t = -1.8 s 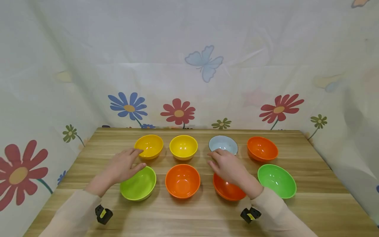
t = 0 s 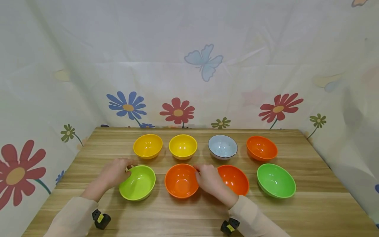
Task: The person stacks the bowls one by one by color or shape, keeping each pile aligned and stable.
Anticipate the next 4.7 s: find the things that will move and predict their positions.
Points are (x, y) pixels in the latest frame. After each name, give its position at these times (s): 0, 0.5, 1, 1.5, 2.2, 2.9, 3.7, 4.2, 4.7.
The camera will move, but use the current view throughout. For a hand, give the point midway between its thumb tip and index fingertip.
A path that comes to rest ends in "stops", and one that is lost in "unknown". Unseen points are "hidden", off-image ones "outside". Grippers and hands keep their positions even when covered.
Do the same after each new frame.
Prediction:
lime green bowl: (137, 182) (137, 182) (137, 183) (137, 183) (137, 179) (143, 174) (161, 167) (174, 169) (178, 173)
left hand: (139, 167) (138, 168) (138, 168) (138, 168) (138, 164) (144, 158) (161, 151) (174, 152) (178, 156)

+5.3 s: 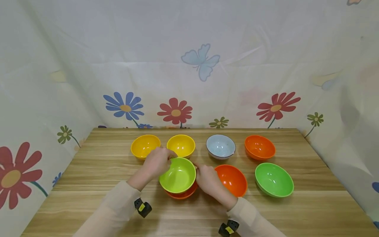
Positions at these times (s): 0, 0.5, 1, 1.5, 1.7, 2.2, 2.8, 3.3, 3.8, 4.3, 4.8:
left hand: (177, 158) (178, 160) (179, 162) (180, 163) (180, 163) (180, 163) (179, 162) (179, 162) (179, 162) (172, 161) (168, 165)

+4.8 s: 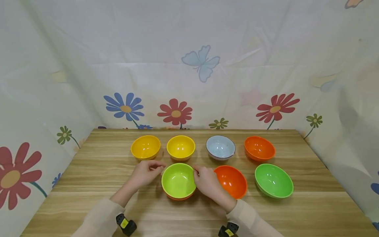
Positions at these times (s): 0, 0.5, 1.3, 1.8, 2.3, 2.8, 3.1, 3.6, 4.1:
right hand: (195, 167) (195, 168) (195, 167) (194, 167) (194, 168) (194, 165) (196, 165) (204, 166) (215, 165)

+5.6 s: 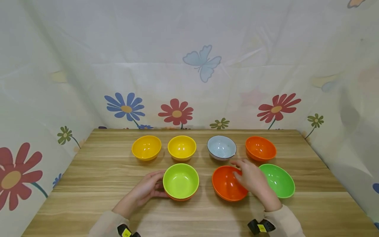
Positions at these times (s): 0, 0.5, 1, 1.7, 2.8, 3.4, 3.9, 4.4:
orange bowl: (230, 183) (230, 183) (230, 183) (230, 183) (224, 175) (217, 170) (210, 166) (205, 164)
right hand: (234, 166) (237, 167) (239, 169) (239, 169) (235, 160) (228, 155) (221, 152) (216, 149)

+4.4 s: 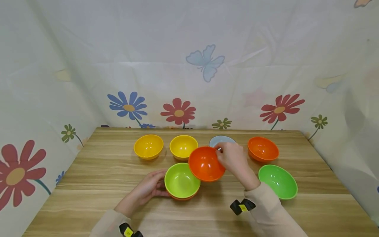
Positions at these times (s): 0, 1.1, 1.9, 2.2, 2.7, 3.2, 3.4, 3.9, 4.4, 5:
orange bowl: (207, 164) (191, 169) (185, 175) (183, 176) stops
right hand: (218, 149) (203, 154) (197, 159) (196, 161) stops

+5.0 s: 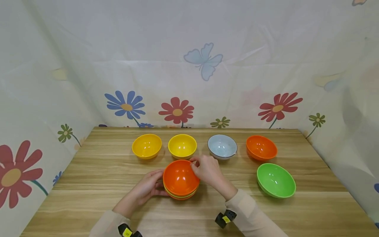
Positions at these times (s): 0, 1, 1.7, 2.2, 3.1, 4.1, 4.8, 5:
right hand: (194, 162) (200, 164) (216, 170) (234, 169) (262, 164) (279, 166) (285, 170) (286, 170)

